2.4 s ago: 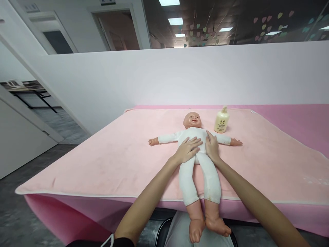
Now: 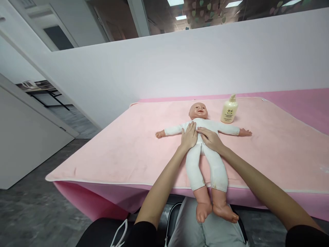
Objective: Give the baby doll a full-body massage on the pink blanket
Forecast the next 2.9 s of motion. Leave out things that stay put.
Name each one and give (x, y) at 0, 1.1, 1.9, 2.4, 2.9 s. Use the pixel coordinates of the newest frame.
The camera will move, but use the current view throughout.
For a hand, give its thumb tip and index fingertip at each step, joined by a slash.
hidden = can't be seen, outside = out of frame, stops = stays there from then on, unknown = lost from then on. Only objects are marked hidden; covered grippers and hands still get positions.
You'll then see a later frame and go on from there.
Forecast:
left hand: (196, 130)/(196, 123) (179, 127)/(167, 123) (166, 127)/(156, 127) (165, 127)/(161, 127) (178, 123)/(171, 120)
right hand: (201, 135)/(194, 131) (222, 126)/(230, 125) (242, 124)/(242, 129) (241, 126)/(241, 125) (226, 121)/(235, 116)

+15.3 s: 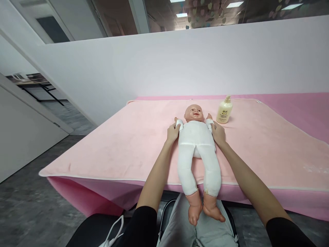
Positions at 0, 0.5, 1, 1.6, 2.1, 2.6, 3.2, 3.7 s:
left hand: (181, 125)/(181, 126) (180, 124)/(175, 117) (180, 135)/(178, 134) (178, 126)/(176, 123) unknown
right hand: (213, 124)/(209, 123) (214, 123)/(216, 115) (219, 130)/(218, 130) (213, 123)/(211, 121) (212, 123)/(212, 128) (210, 124)/(214, 132) (208, 127)/(208, 127) (211, 125)/(211, 121)

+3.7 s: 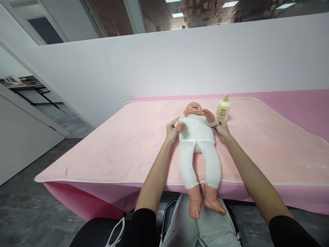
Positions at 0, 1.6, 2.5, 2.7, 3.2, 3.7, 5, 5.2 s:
baby doll in white bodysuit: (197, 141) (197, 142) (198, 151) (198, 151) (197, 152) (197, 152) (196, 140) (196, 140)
left hand: (182, 124)/(182, 122) (179, 122)/(176, 121) (181, 124)/(180, 132) (181, 124)/(180, 132) (183, 127)/(179, 133) (184, 132)/(183, 125) unknown
right hand: (210, 124)/(210, 121) (213, 120)/(213, 124) (209, 124)/(209, 130) (209, 125)/(208, 130) (208, 125)/(209, 132) (206, 132)/(207, 131) (215, 128)/(211, 124) (215, 127)/(210, 121)

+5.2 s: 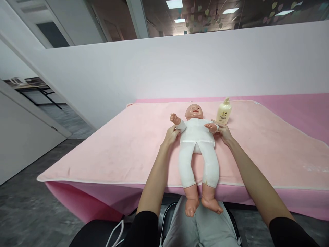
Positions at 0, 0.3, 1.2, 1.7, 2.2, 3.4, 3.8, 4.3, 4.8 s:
baby doll in white bodysuit: (197, 142) (197, 144) (200, 150) (199, 151) (199, 151) (199, 144) stops
right hand: (216, 129)/(210, 123) (215, 127)/(213, 126) (211, 124)/(213, 129) (211, 125)/(214, 131) (210, 126)/(212, 133) (212, 126)/(213, 123) (214, 127)/(217, 130) (213, 129)/(210, 124) (213, 124)/(211, 125)

